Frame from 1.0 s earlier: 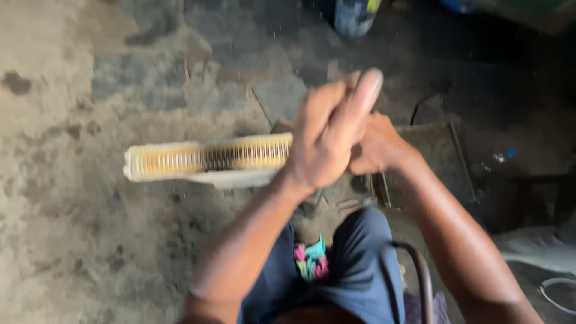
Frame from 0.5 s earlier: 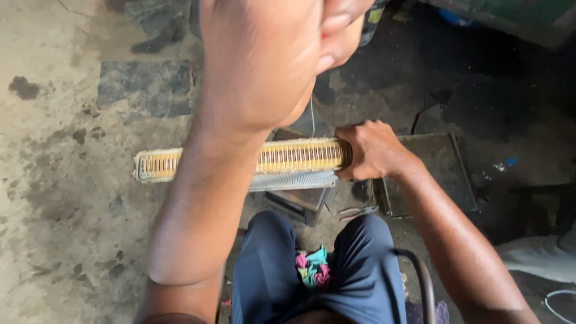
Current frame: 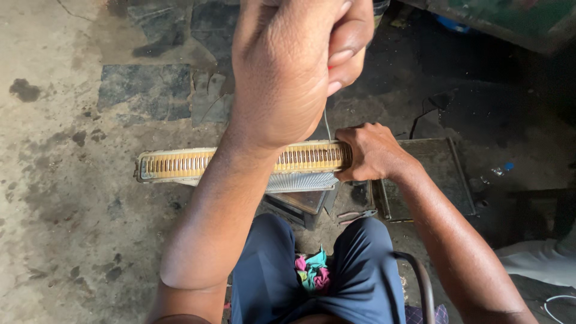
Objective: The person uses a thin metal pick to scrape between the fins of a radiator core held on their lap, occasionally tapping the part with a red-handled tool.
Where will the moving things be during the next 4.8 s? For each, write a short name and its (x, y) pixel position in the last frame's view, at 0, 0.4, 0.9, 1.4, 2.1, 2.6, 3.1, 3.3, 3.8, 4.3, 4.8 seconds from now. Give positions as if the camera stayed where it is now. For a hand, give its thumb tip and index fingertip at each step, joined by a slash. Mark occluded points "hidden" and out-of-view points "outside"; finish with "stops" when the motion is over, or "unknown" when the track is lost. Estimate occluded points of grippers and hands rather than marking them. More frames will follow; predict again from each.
thin metal rod with red handle: (326, 115) (326, 115) (331, 114) (329, 116) (327, 117) (328, 116) hidden hidden hidden (335, 128) (336, 135)
left hand: outside/(329, 60) outside/(328, 64) outside/(340, 53) outside/(350, 52) outside/(345, 62) outside/(337, 60) outside/(383, 57) (382, 46)/(364, 95) (381, 37)/(365, 85) (363, 119)/(354, 121) (326, 182)/(313, 144)
right hand: (343, 177)/(346, 151) (343, 176)/(345, 151) (343, 176)/(346, 151) (342, 176)/(348, 152) (342, 176)/(347, 151) (342, 177)/(346, 152) (343, 179)/(341, 148) (344, 178)/(343, 148) (344, 178)/(347, 150) (346, 174)/(341, 143) (352, 125)/(337, 93)

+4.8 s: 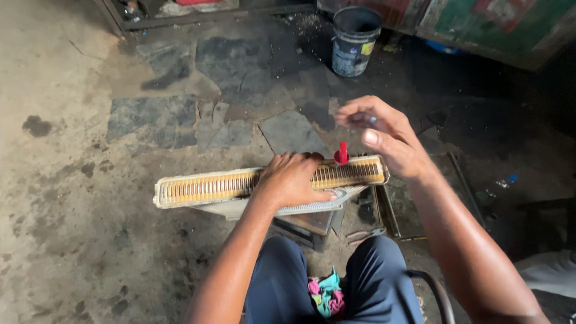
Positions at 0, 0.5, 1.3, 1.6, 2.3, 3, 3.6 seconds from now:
thin metal rod with red handle: (342, 155) (344, 157) (353, 146) (349, 147) hidden hidden (341, 140)
left hand: (333, 200)/(318, 163) (331, 196)/(315, 165) (332, 196)/(318, 163) (327, 191)/(313, 167) (324, 187)/(320, 165) (323, 186)/(316, 167) (327, 188)/(314, 165)
right hand: (357, 146)/(341, 116) (330, 115)/(323, 129) (367, 77)/(364, 107) (351, 63)/(350, 105) (311, 133)/(316, 152) (307, 124)/(320, 143) (337, 55)/(344, 93)

